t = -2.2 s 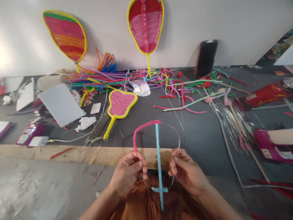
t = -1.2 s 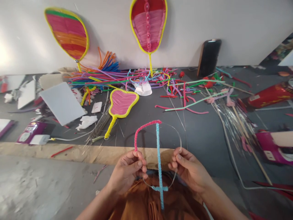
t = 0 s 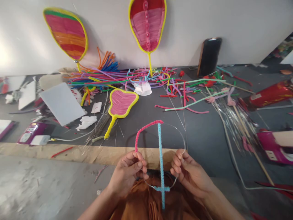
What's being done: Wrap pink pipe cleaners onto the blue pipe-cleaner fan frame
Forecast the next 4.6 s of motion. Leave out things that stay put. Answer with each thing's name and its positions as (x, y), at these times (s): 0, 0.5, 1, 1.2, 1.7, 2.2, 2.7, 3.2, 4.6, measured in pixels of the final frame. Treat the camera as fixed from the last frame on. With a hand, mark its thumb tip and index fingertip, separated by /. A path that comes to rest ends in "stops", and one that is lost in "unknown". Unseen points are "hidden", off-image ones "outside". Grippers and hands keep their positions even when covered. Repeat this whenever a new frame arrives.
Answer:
wire fan frame with blue stem and pink wrap: (161, 158) (162, 158) (161, 157) (161, 158) (160, 157) (159, 137) (158, 139) (157, 144) (156, 126)
left hand: (145, 163)/(141, 162) (146, 158)/(146, 156) (147, 157)/(145, 158) (146, 156)/(144, 159) (143, 157)/(140, 159) (145, 133)/(143, 131) (149, 126)/(148, 121) (157, 115)/(162, 115) (138, 100)/(143, 96)
right hand: (180, 158)/(181, 159) (177, 157)/(177, 157) (178, 156)/(178, 157) (179, 157)/(179, 158) (178, 156)/(179, 158) (173, 133)/(174, 135) (168, 112)/(167, 109) (165, 117)/(160, 117) (165, 149)/(163, 153)

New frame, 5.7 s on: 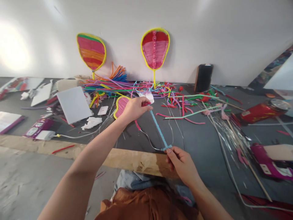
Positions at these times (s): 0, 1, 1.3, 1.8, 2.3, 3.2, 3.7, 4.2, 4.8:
wire fan frame with blue stem and pink wrap: (159, 130) (162, 117) (160, 116) (164, 117) (161, 115) (162, 119) (161, 117) (160, 120) (155, 124)
left hand: (152, 108)/(150, 104) (161, 138)/(161, 145) (160, 137)/(161, 144) (162, 137)/(163, 144) (159, 136)/(160, 140) (154, 135)/(152, 139) (153, 133)/(151, 136) (149, 129)/(150, 130) (145, 121)/(144, 123)
right hand: (166, 148)/(167, 157) (158, 145)/(156, 150) (157, 145)/(155, 150) (157, 145)/(155, 149) (162, 141)/(160, 137) (161, 138)/(160, 142) (161, 137)/(160, 138) (163, 137)/(163, 138) (165, 129)/(162, 126)

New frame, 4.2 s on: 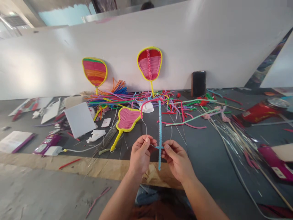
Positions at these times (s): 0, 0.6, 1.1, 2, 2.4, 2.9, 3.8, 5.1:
wire fan frame with blue stem and pink wrap: (160, 128) (156, 133) (158, 154) (171, 167) (173, 163) (174, 167) (166, 164) (167, 127)
left hand: (150, 138)/(151, 139) (146, 131)/(145, 132) (136, 125)/(132, 117) (167, 139)/(175, 148) (174, 138)/(179, 141) (165, 149)/(165, 155) (165, 133)/(165, 138) (165, 144)/(165, 138)
right hand: (165, 145)/(165, 145) (166, 137)/(164, 134) (168, 151)/(165, 147) (182, 159)/(176, 154) (187, 159)/(182, 153) (183, 159)/(179, 153) (173, 136)/(173, 140) (190, 120)/(188, 120)

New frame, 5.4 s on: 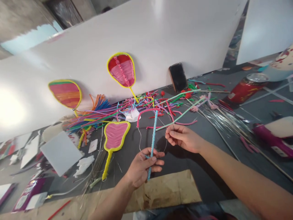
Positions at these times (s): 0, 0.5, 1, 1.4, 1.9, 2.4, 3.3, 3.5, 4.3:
wire fan frame with blue stem and pink wrap: (154, 137) (152, 136) (150, 136) (148, 138) (148, 136) (148, 138) (152, 138) stops
left hand: (157, 157)/(156, 154) (156, 155)/(153, 153) (156, 153)/(153, 152) (150, 148)/(153, 148) (153, 150)/(152, 149) (153, 151)/(152, 149) (158, 153)/(155, 154) stops
right hand: (169, 133)/(168, 133) (165, 136)/(164, 134) (165, 131)/(166, 131) (162, 147)/(155, 143) (160, 150)/(156, 152) (159, 155)/(156, 156) (166, 129)/(165, 132) (167, 128)/(166, 131) (166, 139)/(161, 140)

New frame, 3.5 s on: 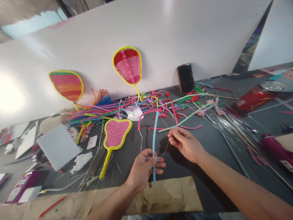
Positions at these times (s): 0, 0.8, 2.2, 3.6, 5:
wire fan frame with blue stem and pink wrap: (154, 139) (154, 140) (152, 150) (152, 160) (154, 158)
left hand: (159, 155)/(155, 155) (160, 156)/(156, 156) (153, 156)/(154, 149) (160, 185)/(157, 157) (164, 194)/(164, 165)
right hand: (172, 130)/(170, 134) (169, 141)/(164, 143) (164, 145)/(164, 147) (174, 142)/(169, 142) (176, 150)/(171, 155)

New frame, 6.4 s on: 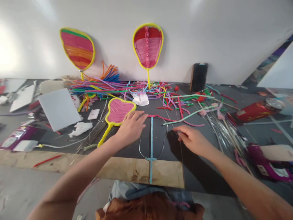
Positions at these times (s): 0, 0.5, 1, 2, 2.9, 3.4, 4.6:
wire fan frame with blue stem and pink wrap: (152, 142) (149, 141) (158, 130) (158, 136) (164, 132) (163, 134) (157, 141)
left hand: (145, 125)/(149, 117) (144, 114)/(149, 113) (143, 111)/(150, 103) (163, 116)/(162, 119) (159, 109)/(157, 105) (153, 113)/(156, 111) (150, 118)/(157, 116)
right hand: (180, 132)/(172, 130) (174, 124)/(169, 120) (167, 127)/(160, 127) (166, 129)/(163, 127) (171, 123)/(169, 124) (172, 123)/(171, 124) (168, 131)/(168, 129)

